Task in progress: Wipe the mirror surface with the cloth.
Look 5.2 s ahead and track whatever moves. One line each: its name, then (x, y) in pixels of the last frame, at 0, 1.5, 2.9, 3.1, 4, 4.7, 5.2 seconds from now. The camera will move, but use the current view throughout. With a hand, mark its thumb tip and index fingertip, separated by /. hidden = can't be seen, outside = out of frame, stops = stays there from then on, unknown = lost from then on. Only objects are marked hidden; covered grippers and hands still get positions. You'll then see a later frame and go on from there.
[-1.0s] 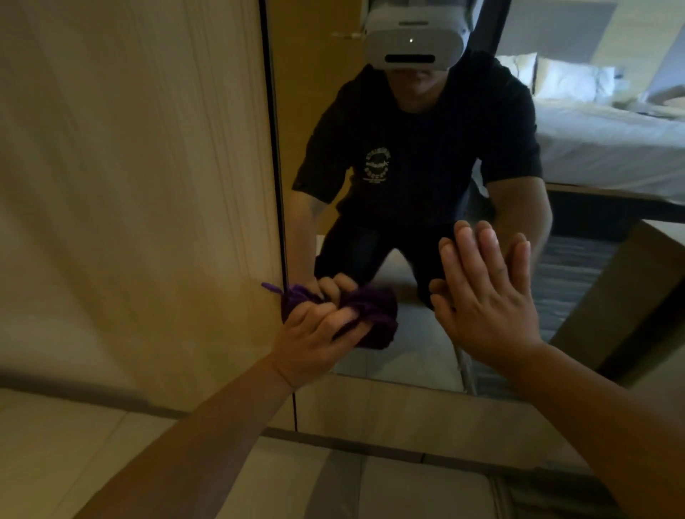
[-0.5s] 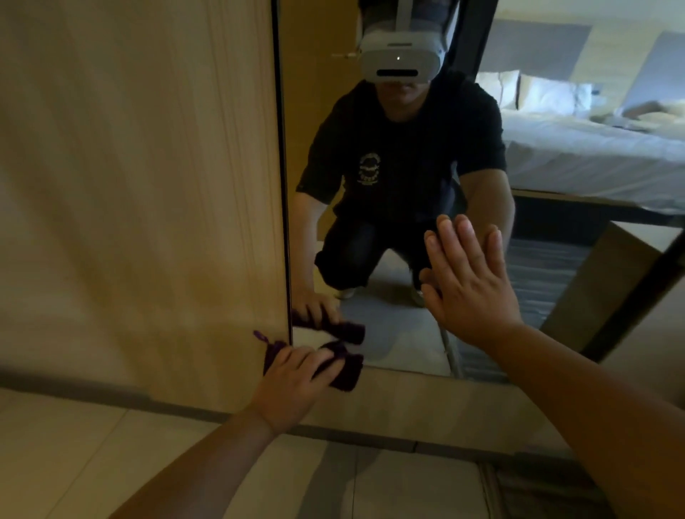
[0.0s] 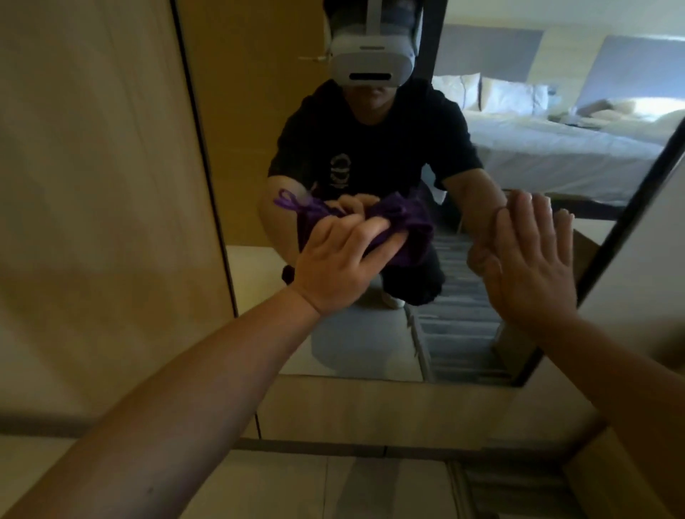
purple cloth: (366, 230) (406, 383) (464, 387) (507, 353) (496, 382) (467, 403) (446, 380)
left hand: (382, 240)/(403, 223) (413, 389)/(428, 388) (472, 396)/(489, 389) (514, 356)/(535, 348) (506, 391)/(523, 386) (478, 421)/(487, 413) (448, 391)/(469, 384)
right hand: (486, 254)/(504, 206) (544, 239)/(570, 197) (620, 254)/(667, 222) (621, 256)/(669, 221) (625, 255)/(671, 222) (623, 257)/(669, 221) (624, 261)/(668, 222)

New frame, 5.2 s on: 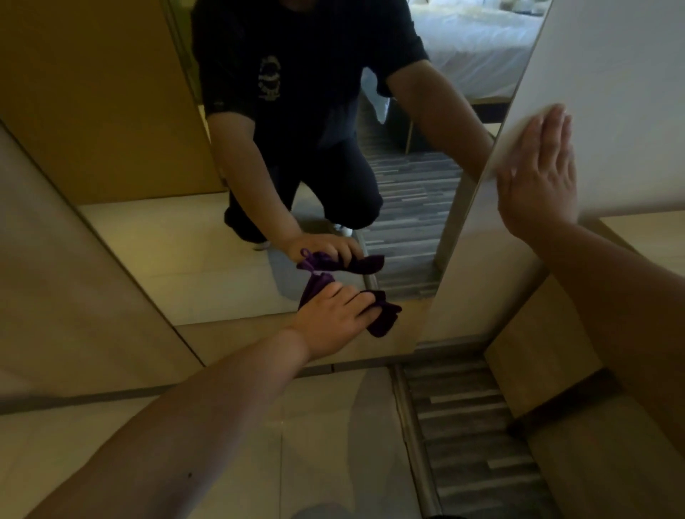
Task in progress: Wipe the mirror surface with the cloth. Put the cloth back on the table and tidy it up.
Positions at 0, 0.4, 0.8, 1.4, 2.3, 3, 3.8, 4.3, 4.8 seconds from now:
purple cloth: (353, 304) (322, 251) (354, 16) hidden hidden hidden outside outside outside
left hand: (354, 313)/(375, 304) (318, 263)/(349, 248) (331, 63)/outside unknown
right hand: (503, 164)/(541, 117) (501, 174)/(536, 120) outside unknown

